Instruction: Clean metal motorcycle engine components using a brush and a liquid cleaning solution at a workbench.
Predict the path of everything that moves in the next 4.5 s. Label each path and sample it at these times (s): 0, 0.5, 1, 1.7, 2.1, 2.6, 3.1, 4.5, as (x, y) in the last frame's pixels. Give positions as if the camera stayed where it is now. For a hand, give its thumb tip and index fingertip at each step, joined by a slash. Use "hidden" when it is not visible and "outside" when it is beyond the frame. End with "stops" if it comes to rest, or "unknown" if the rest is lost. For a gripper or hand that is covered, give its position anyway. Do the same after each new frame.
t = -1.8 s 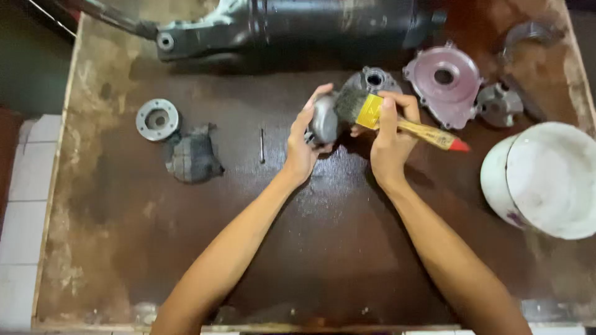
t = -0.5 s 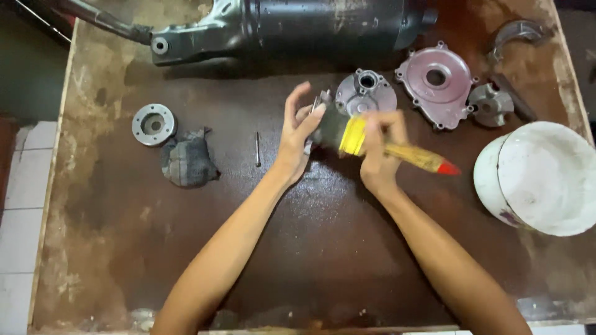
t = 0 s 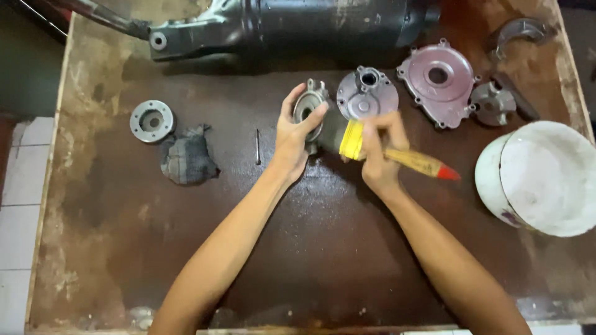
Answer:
small round silver motor housing: (311, 112) (313, 118) (320, 124) (325, 124) (324, 124) (321, 127) (318, 126) (316, 122)
yellow paintbrush with red tip: (386, 152) (377, 151) (380, 143) (370, 157) (380, 144) (393, 138) stops
left hand: (322, 110)/(307, 85) (320, 107)/(312, 94) (301, 103)/(316, 98) (303, 100)/(322, 93) (306, 100)/(323, 92) (298, 100)/(319, 93) (292, 100)/(315, 93) (288, 97)/(314, 90)
right hand: (369, 128)/(368, 130) (358, 129)/(358, 129) (359, 123)/(357, 124) (343, 139)/(342, 135) (341, 121)/(355, 112) (357, 114)/(365, 111) (360, 114)/(366, 112) (355, 117)/(362, 112)

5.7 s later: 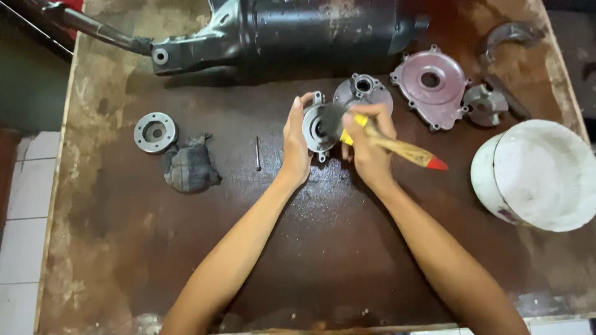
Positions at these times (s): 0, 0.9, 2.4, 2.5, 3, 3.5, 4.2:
small round silver motor housing: (319, 128) (314, 132) (317, 139) (317, 138) (316, 113) stops
yellow paintbrush with red tip: (380, 141) (372, 146) (370, 168) (370, 166) (371, 133) (376, 130) (374, 128)
left hand: (294, 102)/(316, 96) (286, 108)/(307, 100) (290, 118)/(311, 110) (289, 117)/(311, 111) (288, 88)/(312, 83) (283, 88)/(306, 81) (288, 89)/(312, 83)
right hand: (346, 120)/(353, 112) (333, 132)/(338, 127) (336, 147)/(344, 139) (331, 152)/(338, 144) (332, 118)/(340, 111) (339, 116)/(346, 111) (342, 106)/(348, 100)

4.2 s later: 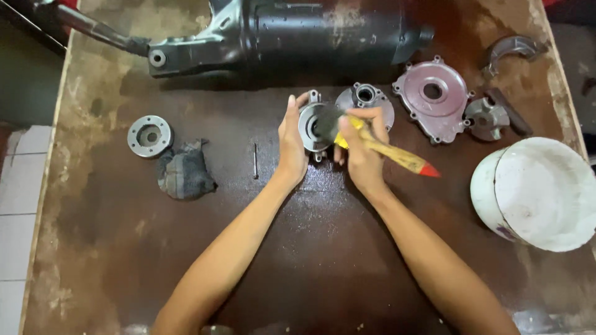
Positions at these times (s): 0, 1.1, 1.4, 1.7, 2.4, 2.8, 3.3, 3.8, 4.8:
yellow paintbrush with red tip: (374, 145) (365, 155) (371, 146) (376, 144) (370, 152) (385, 157) (588, 174) (498, 143) (367, 153)
right hand: (343, 122)/(349, 115) (322, 145)/(325, 137) (326, 137)/(330, 130) (339, 127)/(345, 120) (327, 143)/(331, 138) (338, 141)/(342, 135) (534, 175)/(537, 174) (434, 119)/(440, 112) (327, 139)/(332, 132)

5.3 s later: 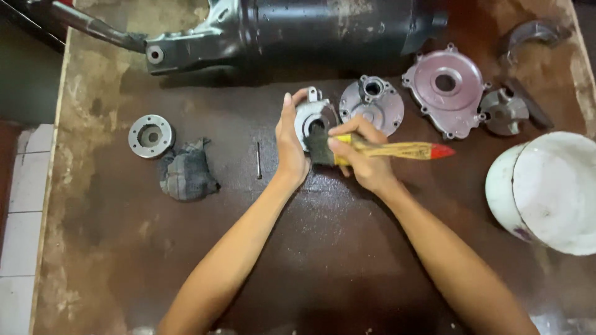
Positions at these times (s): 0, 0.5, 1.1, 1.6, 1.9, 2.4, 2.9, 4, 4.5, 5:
yellow paintbrush with red tip: (378, 150) (382, 145) (387, 149) (382, 148) (376, 151) (371, 156) (374, 153) (387, 136) (387, 139) (389, 134)
left hand: (284, 99)/(310, 91) (286, 99)/(312, 92) (285, 99)/(311, 91) (286, 101)/(312, 93) (288, 99)/(315, 93) (288, 100)/(315, 94) (289, 100)/(314, 94) (297, 102)/(319, 96) stops
right hand: (332, 142)/(335, 137) (338, 138)/(341, 134) (346, 128)/(351, 122) (340, 136)/(347, 128) (330, 141)/(335, 136) (328, 146)/(332, 137) (331, 139)/(337, 131) (349, 114)/(353, 110) (351, 112)/(354, 108) (354, 111)/(358, 106)

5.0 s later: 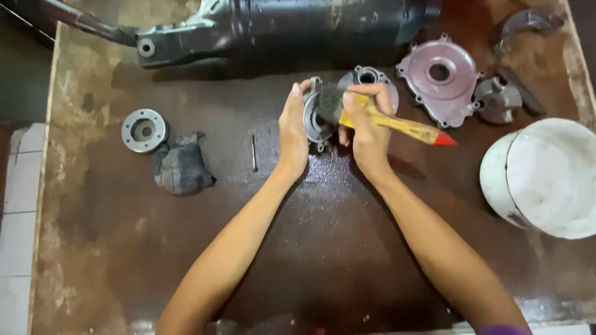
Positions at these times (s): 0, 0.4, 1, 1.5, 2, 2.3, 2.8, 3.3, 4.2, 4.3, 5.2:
yellow paintbrush with red tip: (384, 121) (378, 129) (385, 122) (386, 121) (385, 124) (377, 135) (383, 126) (389, 124) (378, 130) (388, 126) (385, 121)
left hand: (292, 92)/(314, 85) (284, 88)/(308, 81) (277, 90)/(304, 80) (283, 89)/(309, 79) (287, 92)/(310, 84) (289, 90)/(315, 82) (291, 89)/(315, 79) (289, 89)/(313, 81) (280, 91)/(306, 80) stops
right hand: (348, 98)/(352, 94) (333, 114)/(339, 109) (347, 101)/(352, 97) (349, 102)/(353, 99) (349, 102)/(354, 97) (339, 114)/(346, 108) (346, 101)/(352, 98) (351, 98)/(356, 93) (335, 121)/(340, 118) (347, 109)/(350, 107) (349, 100)/(352, 98)

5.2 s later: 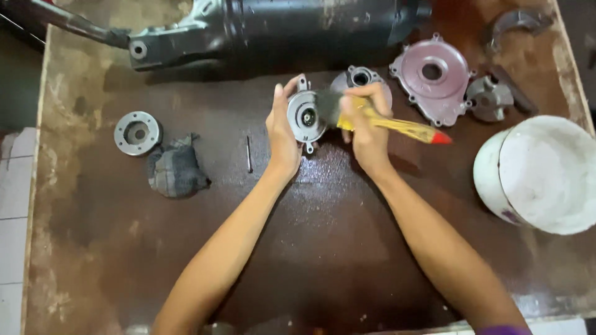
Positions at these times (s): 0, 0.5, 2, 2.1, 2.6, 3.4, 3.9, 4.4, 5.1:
yellow paintbrush with red tip: (381, 122) (375, 131) (366, 136) (367, 128) (371, 126) (382, 122) (377, 133) (374, 132) (364, 122)
right hand: (345, 102)/(348, 99) (334, 112)/(341, 110) (324, 121)/(331, 114) (326, 118)/(331, 115) (329, 113)/(335, 112) (342, 104)/(345, 101) (332, 120)/(338, 121) (331, 123)/(337, 124) (314, 115)/(319, 105)

